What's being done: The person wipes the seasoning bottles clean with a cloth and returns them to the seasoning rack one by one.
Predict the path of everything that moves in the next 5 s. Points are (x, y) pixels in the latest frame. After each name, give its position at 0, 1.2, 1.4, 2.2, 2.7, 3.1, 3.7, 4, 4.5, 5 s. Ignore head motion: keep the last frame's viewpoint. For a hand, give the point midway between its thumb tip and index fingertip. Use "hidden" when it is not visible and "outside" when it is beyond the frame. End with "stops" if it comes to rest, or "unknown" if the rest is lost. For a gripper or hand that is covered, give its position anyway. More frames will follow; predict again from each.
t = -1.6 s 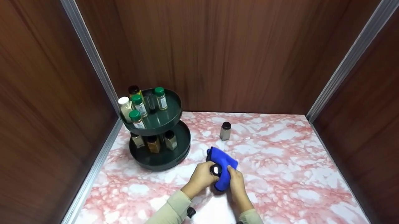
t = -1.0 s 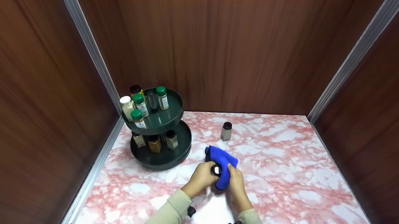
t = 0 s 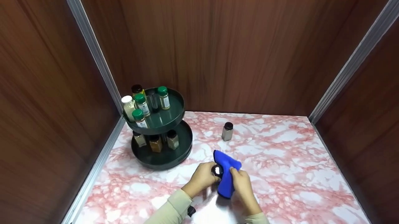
black-capped jar of dark green seasoning: (217, 171) (216, 171) (216, 171) (215, 166) (218, 165) stops
left hand: (221, 174) (221, 172) (221, 171) (223, 164) (219, 160) (218, 159) (215, 159) (219, 160) stops
right hand: (233, 168) (231, 165) (231, 168) (228, 165) (237, 164) (243, 164) (243, 164) (237, 163) (244, 166) (239, 168)

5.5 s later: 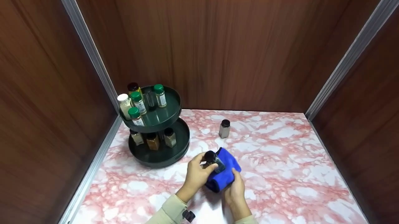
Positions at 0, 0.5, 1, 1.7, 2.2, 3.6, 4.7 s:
blue cleaning cloth: (226, 171) (223, 174) (225, 174) (229, 173) (232, 173) (236, 174) (240, 176)
black-capped jar of dark green seasoning: (214, 161) (204, 160) (182, 154) (159, 148) (150, 150) stops
left hand: (217, 157) (205, 155) (185, 149) (162, 143) (154, 145) (151, 145) (175, 133)
right hand: (233, 164) (232, 167) (235, 168) (239, 168) (242, 166) (247, 168) (251, 171)

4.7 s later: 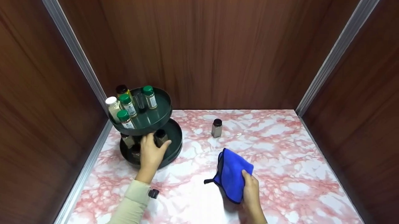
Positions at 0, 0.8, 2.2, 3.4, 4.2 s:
blue cleaning cloth: (233, 174) (237, 175) (238, 175) (241, 172) (243, 165)
black-capped jar of pale beige seasoning: (216, 128) (216, 128) (217, 128) (218, 134) (212, 142)
left hand: (167, 135) (201, 128) (218, 124) (221, 130) (214, 140)
right hand: (243, 169) (247, 169) (250, 170) (252, 167) (253, 161)

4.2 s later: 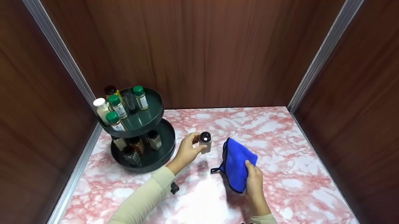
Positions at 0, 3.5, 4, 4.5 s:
blue cleaning cloth: (237, 164) (206, 163) (205, 161) (204, 165)
black-capped jar of pale beige seasoning: (205, 142) hidden (201, 172) (202, 171)
right hand: (247, 160) (205, 163) (210, 162) (211, 170)

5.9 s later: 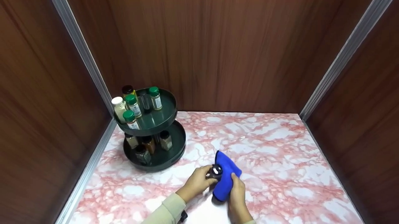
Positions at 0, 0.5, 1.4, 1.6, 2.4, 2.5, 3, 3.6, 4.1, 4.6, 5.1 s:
right hand: (233, 170) (235, 162) (233, 162) (233, 168) (243, 167) (243, 167) (235, 163) (237, 164) (234, 171) (235, 163) (237, 168)

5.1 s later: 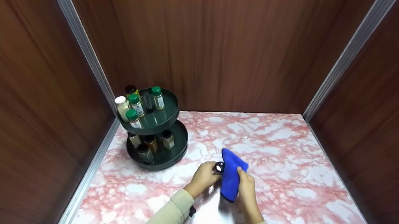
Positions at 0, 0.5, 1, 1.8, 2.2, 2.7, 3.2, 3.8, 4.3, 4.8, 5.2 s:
blue cleaning cloth: (232, 173) (229, 171) (233, 174) (235, 171) (228, 166) (234, 170) (231, 174) (229, 171) (229, 165) (232, 177) (238, 172)
right hand: (238, 167) (235, 167) (240, 169) (243, 166) (236, 162) (241, 165) (237, 169) (235, 168) (237, 164) (238, 175) (247, 170)

